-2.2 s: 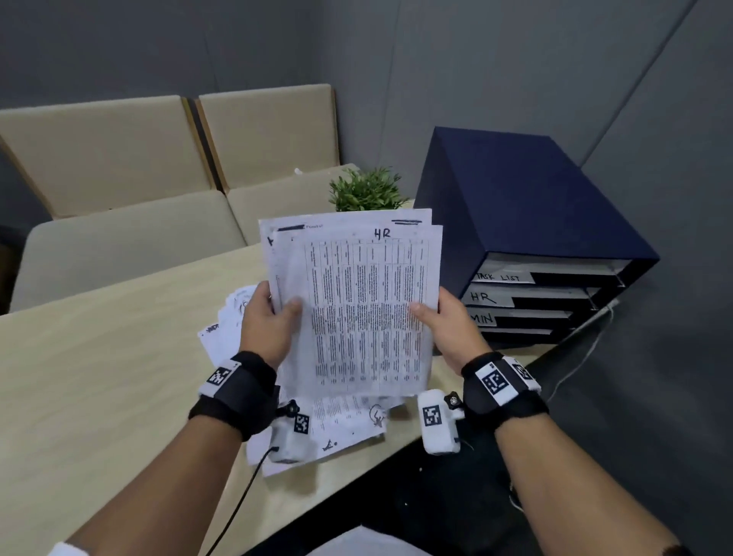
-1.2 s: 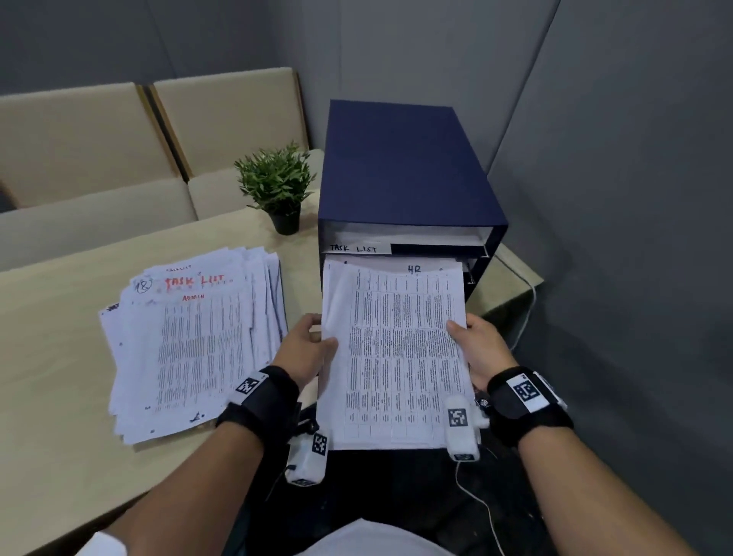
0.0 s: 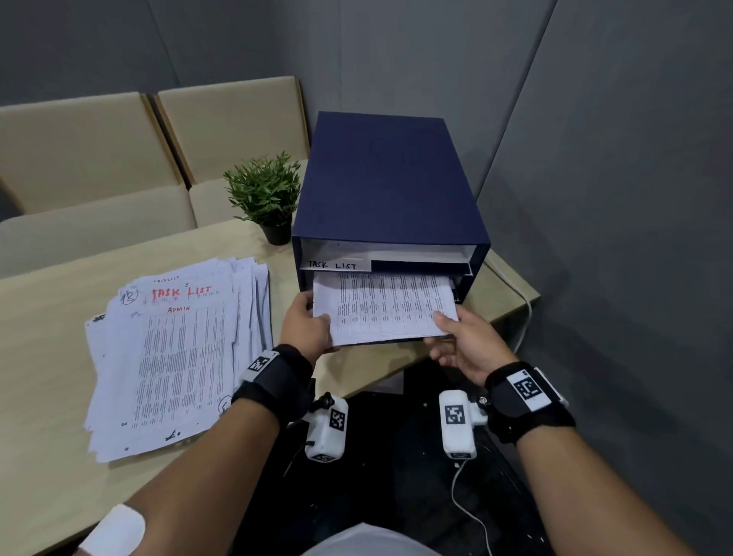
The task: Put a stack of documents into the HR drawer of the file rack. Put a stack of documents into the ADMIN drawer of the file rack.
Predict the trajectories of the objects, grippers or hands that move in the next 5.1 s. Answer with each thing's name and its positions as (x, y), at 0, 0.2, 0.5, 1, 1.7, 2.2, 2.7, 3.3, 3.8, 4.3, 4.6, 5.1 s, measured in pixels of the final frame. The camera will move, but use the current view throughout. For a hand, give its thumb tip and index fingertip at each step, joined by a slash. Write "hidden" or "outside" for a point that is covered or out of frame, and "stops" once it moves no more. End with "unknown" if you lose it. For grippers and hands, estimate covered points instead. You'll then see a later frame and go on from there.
stack of documents marked HR: (384, 296) (383, 294) (374, 283) hidden hidden hidden hidden hidden hidden hidden hidden hidden
stack of documents marked ADMIN in red: (174, 369) (174, 369) (174, 369) (174, 369) (174, 369) (164, 367) (179, 345) (159, 369) (185, 372) (161, 312) (140, 289) (165, 317)
left hand: (322, 320)/(325, 295) (325, 307)/(323, 288) (300, 288)/(307, 287) (263, 312)/(271, 309) (140, 360)/(141, 345) (137, 372)/(138, 357) (134, 368)/(134, 354) (128, 372)/(127, 357) (134, 363)/(132, 344) (119, 315)/(117, 299) (101, 304)/(85, 285) (122, 307)/(128, 294)
right hand: (434, 316)/(425, 311) (434, 314)/(428, 306) (424, 284)/(432, 278) (390, 297)/(390, 297) (217, 348)/(226, 346) (222, 365)/(228, 361) (244, 355)/(235, 357) (213, 363)/(211, 363) (252, 365)/(243, 363) (228, 329)/(226, 310) (222, 306)/(216, 283) (236, 317)/(232, 300)

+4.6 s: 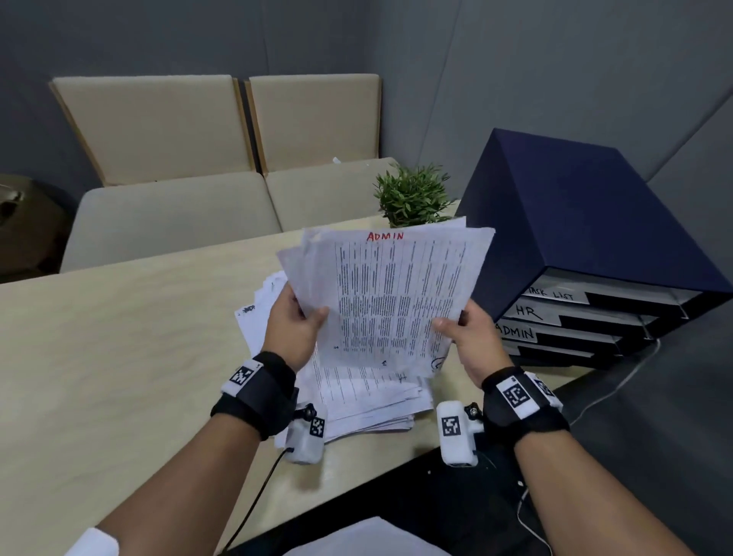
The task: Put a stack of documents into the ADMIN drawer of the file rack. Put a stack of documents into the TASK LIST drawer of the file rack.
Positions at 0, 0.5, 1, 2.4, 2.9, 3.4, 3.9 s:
stack of documents marked ADMIN in red: (384, 300) (399, 329) (475, 405) (574, 349) (570, 334) hidden hidden
left hand: (324, 308)/(320, 288) (340, 312)/(343, 299) (425, 364)/(426, 352) (524, 357)/(521, 339) (511, 333)/(510, 333) (498, 351)/(491, 344) (405, 351)/(401, 341)
right hand: (434, 321)/(433, 298) (450, 335)/(443, 316) (522, 396)/(517, 381) (614, 368)/(602, 364) (596, 342)/(599, 340) (581, 346)/(584, 347) (473, 347)/(477, 348)

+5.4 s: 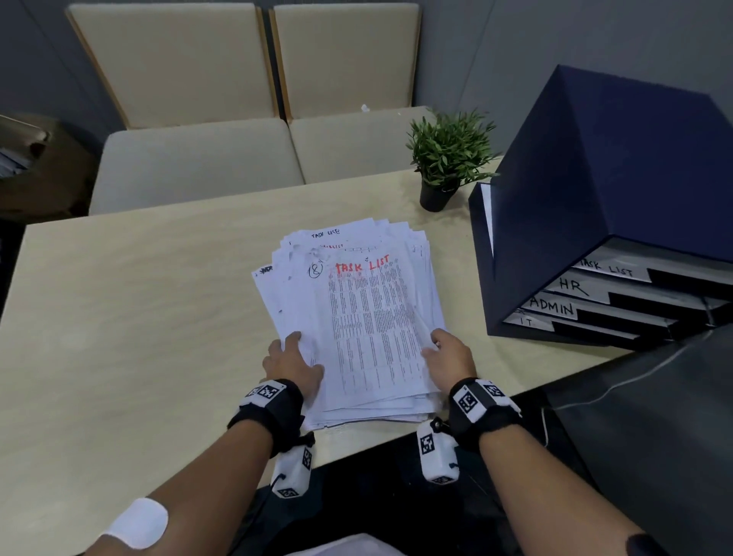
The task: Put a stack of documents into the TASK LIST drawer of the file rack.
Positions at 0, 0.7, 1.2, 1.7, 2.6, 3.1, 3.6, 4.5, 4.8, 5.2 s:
stack of documents marked TASK LIST in red: (369, 327) (387, 319) (407, 313) (494, 351) (659, 352) (671, 318) (675, 307) (643, 259) hidden hidden
left hand: (318, 364)/(295, 334) (330, 278)/(301, 266) (356, 278)/(362, 256) (442, 294)/(447, 272) (601, 309)/(611, 293) (605, 326)/(581, 282) (613, 322)/(603, 272) (613, 279)/(603, 263) (593, 298)/(577, 278) (461, 304)/(469, 296)
right hand: (431, 350)/(431, 352) (450, 357)/(450, 359) (455, 325)/(464, 304) (571, 320)/(559, 301) outside outside outside (724, 266)/outside (721, 270)/(722, 267) (553, 298)/(563, 302)

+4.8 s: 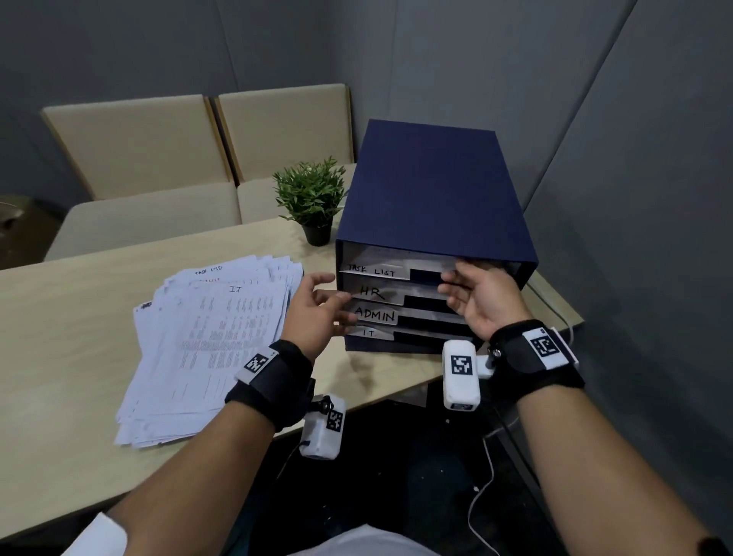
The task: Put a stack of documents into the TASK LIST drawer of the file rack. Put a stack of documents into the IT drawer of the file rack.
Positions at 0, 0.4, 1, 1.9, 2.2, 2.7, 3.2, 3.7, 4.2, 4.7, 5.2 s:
stack of documents marked IT: (223, 340) (223, 340) (223, 340) (240, 348) (249, 340) (235, 349) (250, 349) (344, 420) (406, 400) (409, 361) (406, 343)
left hand: (342, 293)/(334, 278) (257, 311)/(258, 303) (174, 351)/(173, 330) (182, 363)/(179, 341) (181, 339)/(172, 326) (183, 322)/(186, 309) (193, 315)/(203, 293) (304, 373)/(307, 358) (357, 379)/(358, 361) (358, 365)/(360, 348) (361, 340)/(359, 332)
right hand: (456, 262)/(453, 260) (318, 297)/(320, 299) (251, 344)/(276, 339) (295, 359)/(285, 363) (293, 353)/(287, 353) (284, 365)/(275, 359) (303, 341)/(299, 329) (396, 399)/(390, 390) (459, 380)/(452, 370) (456, 372)/(451, 362) (450, 361)/(445, 355)

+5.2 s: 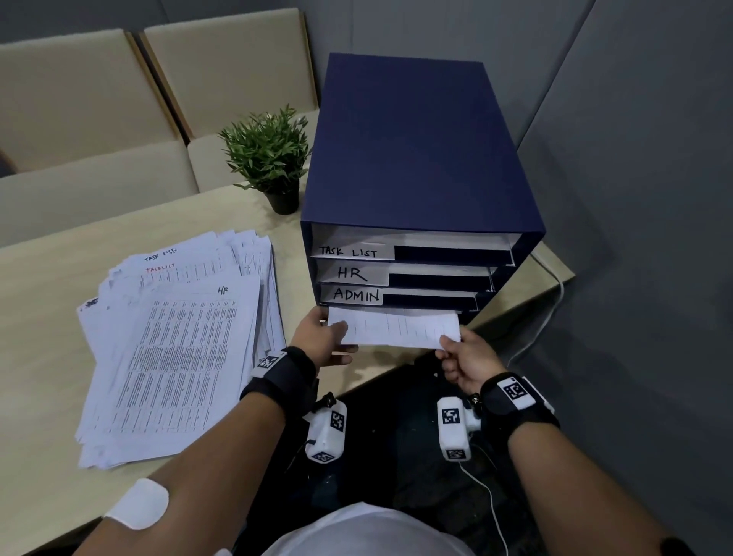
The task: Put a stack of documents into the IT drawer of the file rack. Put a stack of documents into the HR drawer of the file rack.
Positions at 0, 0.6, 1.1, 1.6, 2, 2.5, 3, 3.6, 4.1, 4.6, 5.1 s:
stack of documents marked HR: (181, 363) (181, 363) (181, 363) (181, 363) (180, 372) (206, 368) (211, 374) (210, 395) (214, 373) (342, 387) (402, 353)
left hand: (343, 327)/(341, 317) (302, 337)/(300, 326) (184, 348)/(187, 334) (131, 392)/(132, 366) (132, 406)/(136, 377) (125, 380)/(121, 355) (157, 368)/(138, 343) (169, 374)/(151, 347) (137, 350)/(152, 337) (277, 362)/(297, 334) (339, 336)/(347, 316)
right hand: (441, 339)/(436, 332) (422, 320)/(423, 320) (280, 341)/(283, 344) (221, 382)/(254, 366) (251, 387)/(246, 388) (273, 389)/(268, 391) (282, 393)/(271, 393) (267, 406)/(257, 403) (284, 382)/(289, 361) (420, 373)/(409, 370) (471, 327)/(461, 321)

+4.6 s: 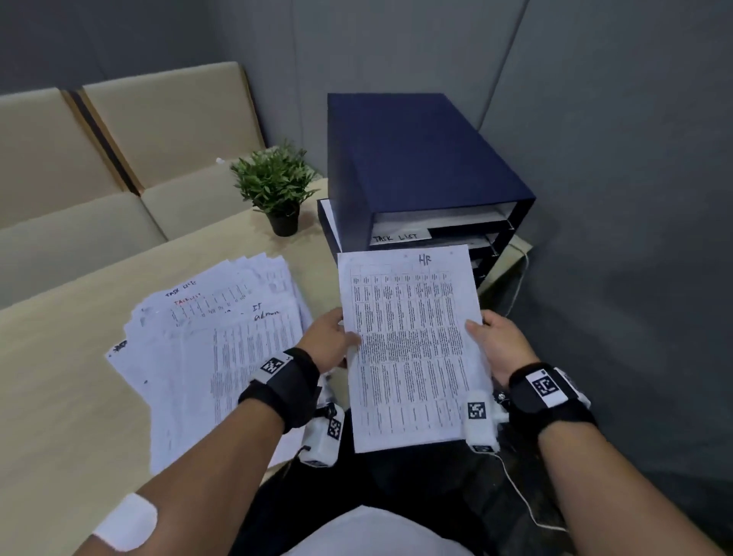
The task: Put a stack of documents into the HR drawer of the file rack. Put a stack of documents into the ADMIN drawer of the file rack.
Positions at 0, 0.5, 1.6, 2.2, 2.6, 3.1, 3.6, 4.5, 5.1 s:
stack of documents marked HR: (410, 347) (445, 313) hidden hidden hidden hidden hidden hidden hidden
stack of documents marked admin in black: (235, 367) (235, 367) (235, 367) (235, 367) (235, 367) (235, 367) (221, 386) (207, 380) (285, 359)
left hand: (356, 338)/(363, 314) (396, 309)/(394, 295) (380, 268)/(381, 273) (349, 301)/(347, 297) (253, 347)/(250, 340) (215, 399)/(199, 379) (216, 403)/(201, 381) (192, 387)/(183, 376) (240, 359)/(251, 342)
right hand: (465, 323)/(457, 322) (491, 282)/(484, 278) (469, 247)/(464, 244) (429, 264)/(439, 267) (329, 321)/(338, 323) (290, 379)/(310, 370) (306, 381)/(311, 387) (313, 366)/(312, 369) (355, 340)/(347, 330)

